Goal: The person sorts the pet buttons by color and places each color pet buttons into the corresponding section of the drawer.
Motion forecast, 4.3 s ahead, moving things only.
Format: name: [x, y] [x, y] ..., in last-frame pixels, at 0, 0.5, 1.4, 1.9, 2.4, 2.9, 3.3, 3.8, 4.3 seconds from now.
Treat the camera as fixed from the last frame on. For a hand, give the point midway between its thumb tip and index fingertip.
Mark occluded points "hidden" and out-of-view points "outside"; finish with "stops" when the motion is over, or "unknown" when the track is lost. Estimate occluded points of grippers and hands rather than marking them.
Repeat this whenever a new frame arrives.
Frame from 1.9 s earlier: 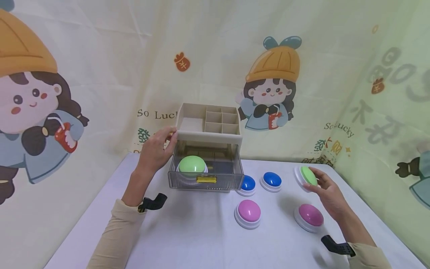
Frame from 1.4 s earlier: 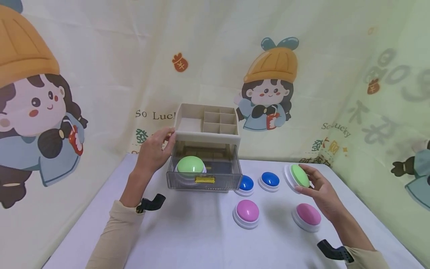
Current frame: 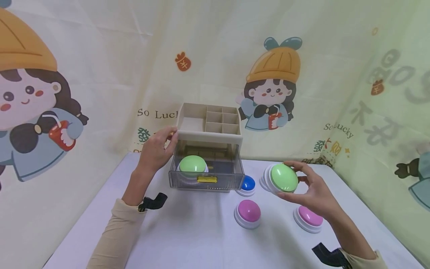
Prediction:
green pet button: [282, 179] [277, 168] [258, 162] [248, 155] [238, 151] [229, 154] [225, 157] [225, 159] [222, 166]
right hand: [282, 180] [277, 170] [260, 162] [249, 153] [239, 150] [229, 152] [225, 156] stops

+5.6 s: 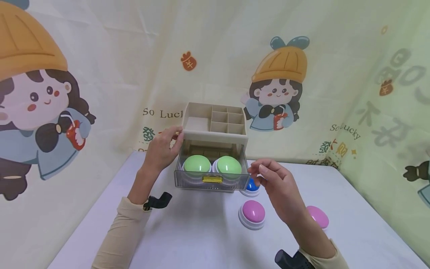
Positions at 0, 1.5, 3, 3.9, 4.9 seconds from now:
translucent drawer with yellow handle: [212, 171] [212, 171] [212, 166] [212, 150] [213, 149]
right hand: [256, 168] [214, 210] [214, 175] [213, 152] [210, 164]

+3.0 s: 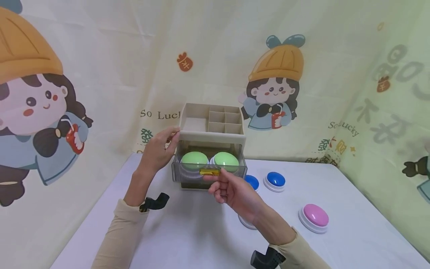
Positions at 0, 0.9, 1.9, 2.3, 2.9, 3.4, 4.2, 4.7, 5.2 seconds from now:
translucent drawer with yellow handle: [210, 166] [210, 150] stops
translucent drawer with yellow handle: hidden [207, 167] [207, 167] [207, 167] [207, 167] [208, 167] [207, 177] [207, 183] [206, 188]
right hand: [212, 175] [211, 152] [208, 165] [208, 172] [209, 172] [210, 169] [208, 184] [206, 192] [205, 201]

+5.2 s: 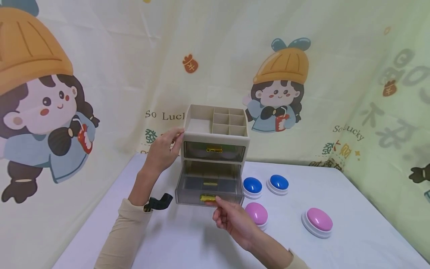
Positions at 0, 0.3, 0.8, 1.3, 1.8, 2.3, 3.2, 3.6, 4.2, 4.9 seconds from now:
right hand: [209, 203] [209, 205] [205, 219] [209, 227] [228, 228] [241, 226] [254, 203] [258, 192] [262, 184] [261, 181]

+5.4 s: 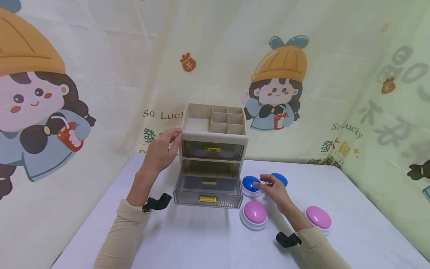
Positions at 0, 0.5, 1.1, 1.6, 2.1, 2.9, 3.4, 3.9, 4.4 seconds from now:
blue pet button: [251, 185] [251, 185] [251, 185] [251, 185] [252, 183] [257, 181] [261, 181] [260, 185] [258, 189]

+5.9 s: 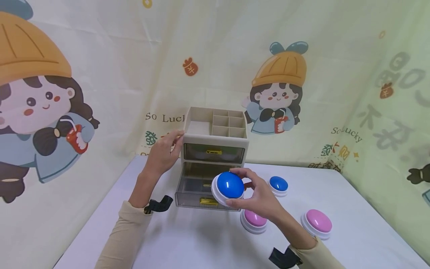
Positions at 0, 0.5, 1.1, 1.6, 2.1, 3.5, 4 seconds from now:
blue pet button: [228, 188] [225, 179] [214, 172] [205, 173] [200, 174] [196, 189] [196, 189]
right hand: [228, 186] [226, 177] [214, 170] [204, 171] [197, 173] [199, 173] [224, 173]

